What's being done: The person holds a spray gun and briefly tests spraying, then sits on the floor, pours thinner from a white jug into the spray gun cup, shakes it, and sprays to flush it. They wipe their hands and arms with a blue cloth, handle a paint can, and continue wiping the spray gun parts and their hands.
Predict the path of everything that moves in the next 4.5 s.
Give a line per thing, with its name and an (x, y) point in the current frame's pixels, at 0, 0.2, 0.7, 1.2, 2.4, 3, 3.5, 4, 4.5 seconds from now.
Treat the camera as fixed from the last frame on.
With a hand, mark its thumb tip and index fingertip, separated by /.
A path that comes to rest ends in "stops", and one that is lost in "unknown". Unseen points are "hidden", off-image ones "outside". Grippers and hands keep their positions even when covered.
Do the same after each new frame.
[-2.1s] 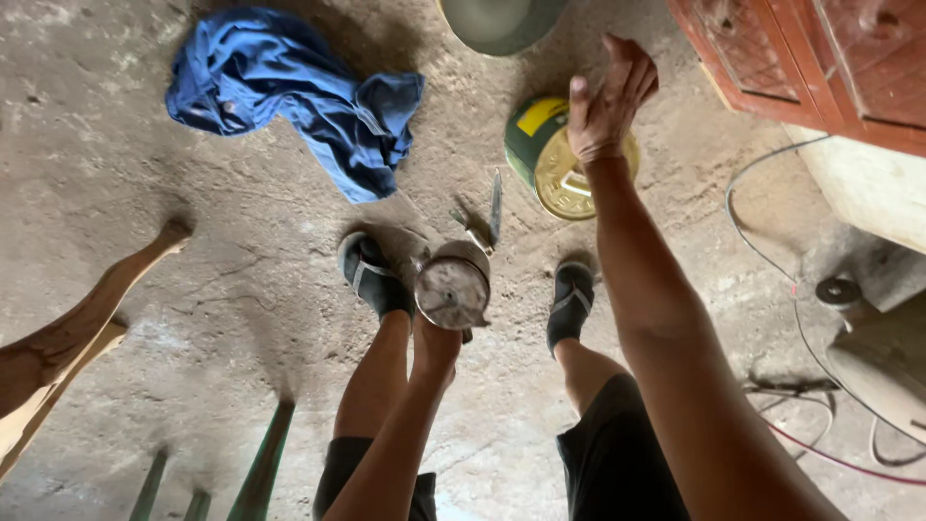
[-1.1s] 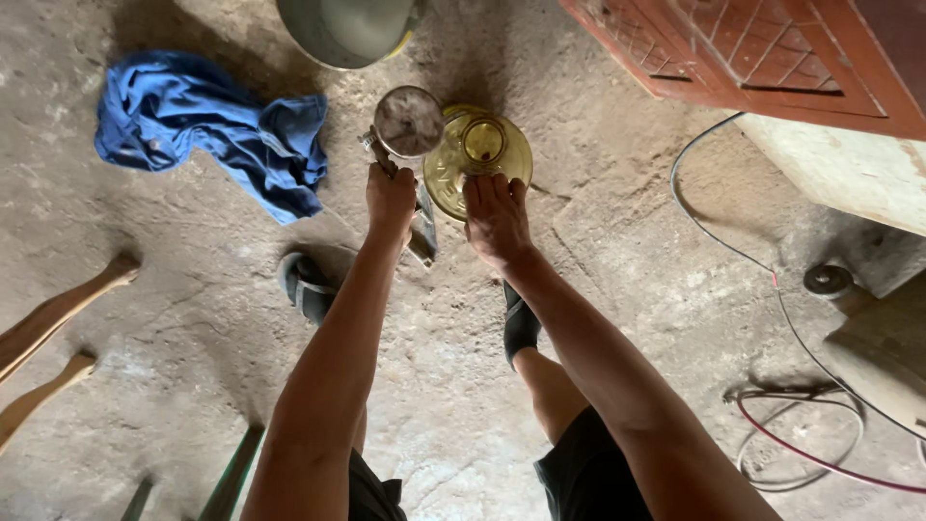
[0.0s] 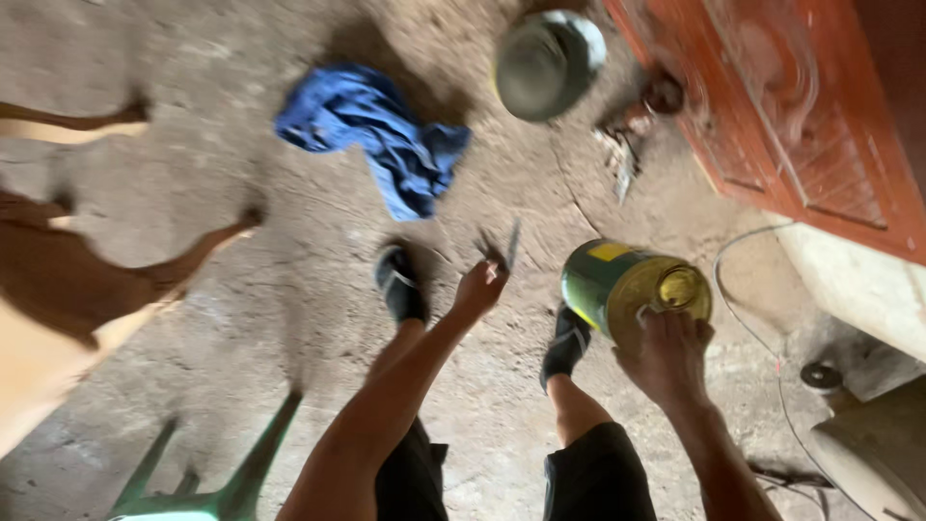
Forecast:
green paint can with gold lid: (637, 294) (534, 265) (285, 64) outside outside outside outside hidden hidden
left hand: (508, 269)/(498, 262) (443, 293)/(428, 274) (241, 120)/(197, 50) outside outside outside outside outside (211, 55)/outside
right hand: (620, 350)/(640, 313) (541, 329)/(558, 284) (366, 223)/(348, 141) outside outside outside outside (454, 30)/(498, 1) (451, 188)/(474, 172)

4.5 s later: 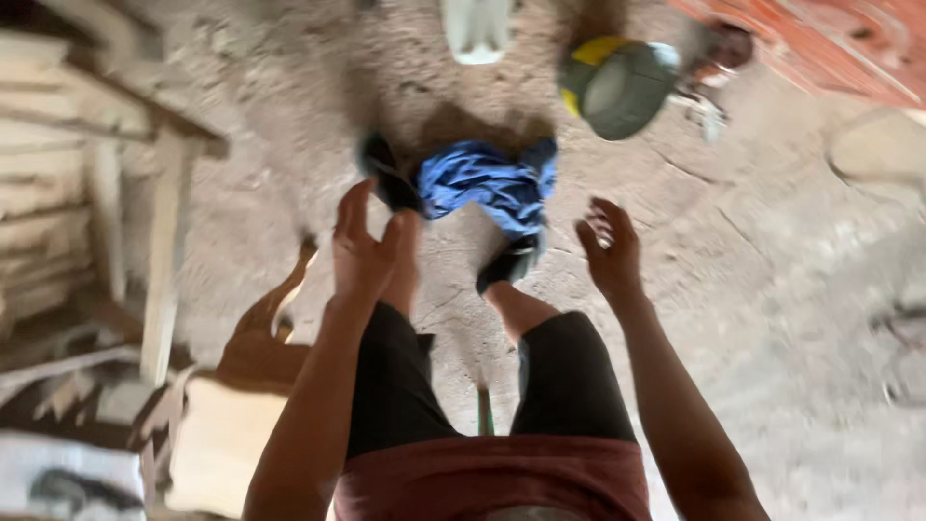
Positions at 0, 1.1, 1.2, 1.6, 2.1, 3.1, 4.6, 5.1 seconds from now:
blue cloth: (489, 182) (489, 182) (489, 182) (489, 182) (489, 182) (738, 298) (769, 268) (754, 236)
left hand: (395, 222)/(367, 188) (310, 310)/(295, 303) (356, 291)/(338, 279) (576, 482)/(566, 452) (411, 178)/(369, 164) (752, 285)/(735, 269) (824, 232)/(828, 221) (791, 187)/(797, 176)
right hand: (583, 225)/(594, 202) (546, 286)/(552, 260) (555, 292)/(563, 268) (629, 423)/(642, 399) (575, 229)/(587, 207) (764, 253)/(755, 249) (864, 255)/(848, 213) (819, 214)/(820, 226)

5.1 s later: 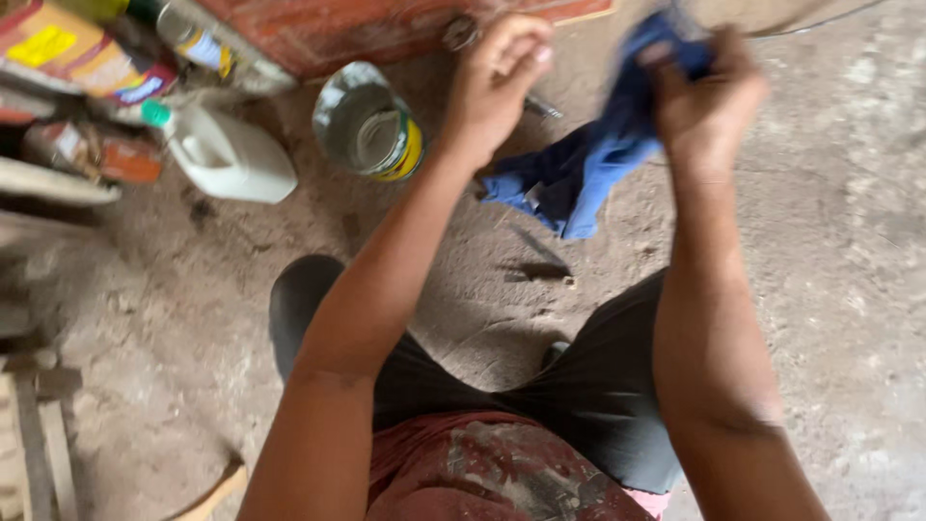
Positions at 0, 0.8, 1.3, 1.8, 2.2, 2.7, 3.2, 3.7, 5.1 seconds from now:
blue cloth: (608, 137) (674, 155) (626, 158) (657, 159) (669, 157) (666, 162) (657, 169) (668, 165) (628, 171)
white plastic jug: (229, 153) (268, 207) (453, 229) (507, 162) (499, 166) (499, 166) (501, 176) (460, 135) (528, 164)
green jug cap: (155, 113) (219, 156) (473, 188) (524, 120) (528, 127) (512, 123) (499, 112) hidden (566, 123)
left hand: (535, 51)/(534, 38) (245, 185)/(229, 191) (444, 218)/(430, 201) (508, 156)/(521, 110) (533, 145)/(515, 131) (526, 127)/(500, 121) (519, 109)/(489, 108) (627, 75)/(615, 64) (578, 139)/(551, 129)
right hand: (664, 57)/(689, 66) (717, 75)/(728, 69) (620, 81)/(627, 77) (602, 100)/(609, 85) (595, 100)/(585, 87) (551, 106)/(556, 102) (527, 103)/(538, 109) (567, 78)/(578, 85) (623, 52)/(624, 72)

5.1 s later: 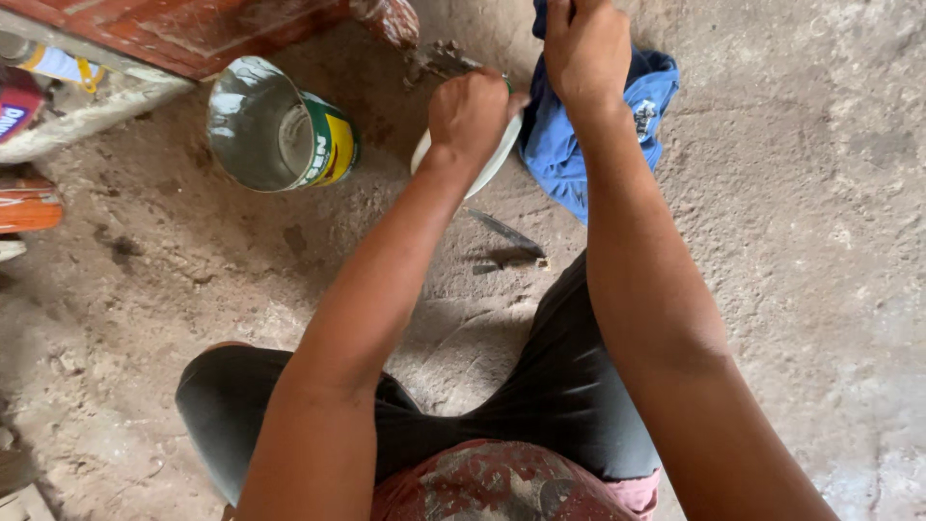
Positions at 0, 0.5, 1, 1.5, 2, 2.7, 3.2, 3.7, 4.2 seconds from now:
blue cloth: (586, 137) (584, 129) (571, 111) (616, 58) (597, 55) (634, 40) (626, 27) (735, 124) (640, 146)
white plastic jug: (470, 145) (474, 137) (399, 127) stops
green jug cap: (506, 87) (502, 102) (364, 76) stops
left hand: (524, 104)/(491, 95) (480, 152)/(458, 116) (414, 116)/(375, 96) outside (705, 7)/outside (631, 21)/outside outside outside outside
right hand: outside/(566, 13) outside/(550, 20) outside outside outside outside outside outside outside

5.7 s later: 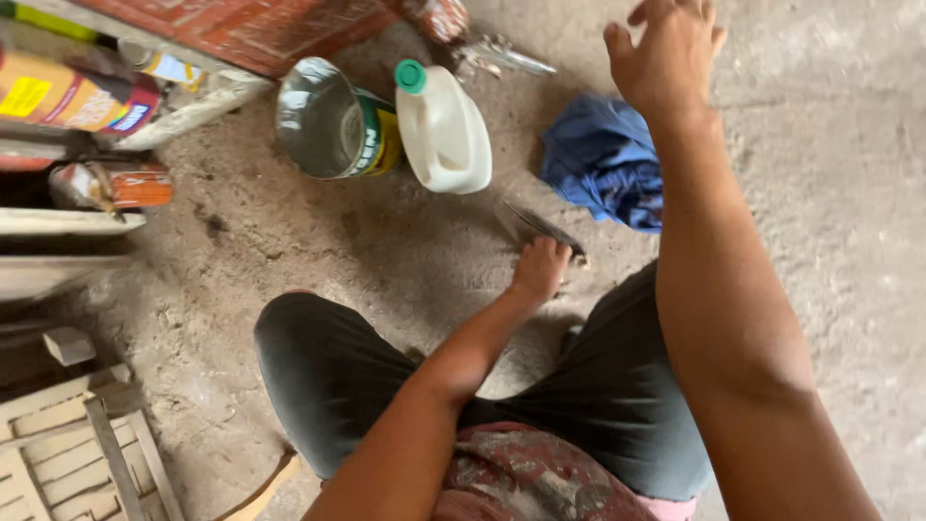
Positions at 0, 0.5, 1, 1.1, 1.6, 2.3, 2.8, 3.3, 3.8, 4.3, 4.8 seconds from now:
metal spray gun with cup: (466, 41) (466, 41) (466, 41) (466, 41) (466, 41) (467, 21) (381, 67) (407, 163) (394, 156) (382, 154) (446, 149)
white plastic jug: (443, 130) (443, 130) (443, 130) (443, 130) (508, 118) (536, 126) stops
green jug cap: (411, 75) (411, 75) (411, 75) (411, 75) (507, 32) (508, 85) (488, 86) (488, 86) (488, 86) (502, 73) (516, 61)
round metal spray cup lid: outside outside outside outside outside outside (383, 18) (415, 150) (465, 193) (495, 219) (495, 219)
small dark paintbrush: (567, 258) (474, 272) (447, 288) stops
left hand: (563, 266)/(560, 257) (493, 271)/(490, 269) (478, 251)/(468, 243) (478, 253)/(466, 239) (466, 188)/(453, 180) (491, 17)/(508, 36) (391, 120)/(385, 97) (425, 197)/(406, 167) (395, 176)/(376, 142) (403, 192)/(395, 155) (450, 200)/(441, 172)
right hand: (604, 19)/(626, 8) (525, 56)/(549, 41) (445, 98)/(469, 92) (434, 82)/(466, 86) (556, 85)/(562, 75) (560, 163)/(580, 129) (493, 81)/(528, 41) (416, 194)/(397, 105) (459, 208)/(451, 185) (477, 117)/(495, 92) (535, 93)/(514, 79)

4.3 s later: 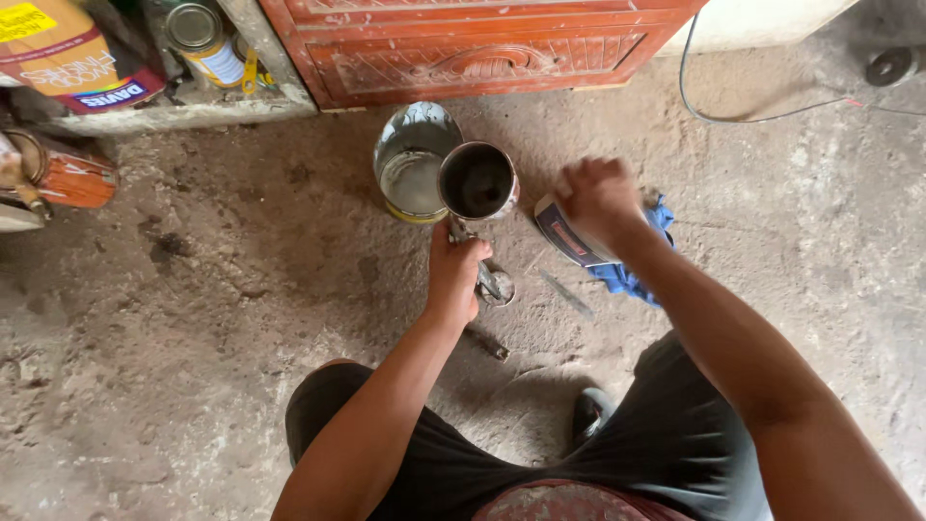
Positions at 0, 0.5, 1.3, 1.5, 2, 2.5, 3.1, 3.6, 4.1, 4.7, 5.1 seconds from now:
metal spray gun with cup: (469, 210) (507, 218) (510, 235) (506, 237) (510, 233) (533, 229) (542, 229) (545, 226) (536, 226) (506, 194) (461, 190)
white plastic jug: (576, 229) (576, 229) (598, 222) (593, 223) (611, 222) (693, 243) (704, 244) (713, 234) (693, 227) (578, 197) (546, 184)
green jug cap: (592, 170) (593, 165) (621, 200) (614, 207) (623, 178) (656, 202) hidden hidden hidden (607, 143) (572, 144)
left hand: (483, 247)/(469, 214) (502, 263)/(490, 238) (501, 259)/(487, 243) (496, 261)/(484, 248) (500, 251)/(485, 247) (522, 247)/(503, 242) (531, 246)/(515, 238) (534, 244)/(515, 237) (526, 244)/(506, 239) (497, 222)/(480, 217) (460, 227)/(447, 214)
right hand: (549, 197)/(564, 182) (582, 191)/(568, 176) (609, 211)/(611, 197) (602, 212)/(606, 198) (611, 200)/(601, 181) (662, 227)/(641, 215) (652, 228)/(653, 220) (652, 221)/(658, 212) (637, 222)/(644, 211) (594, 142)/(603, 132) (568, 126)/(581, 128)

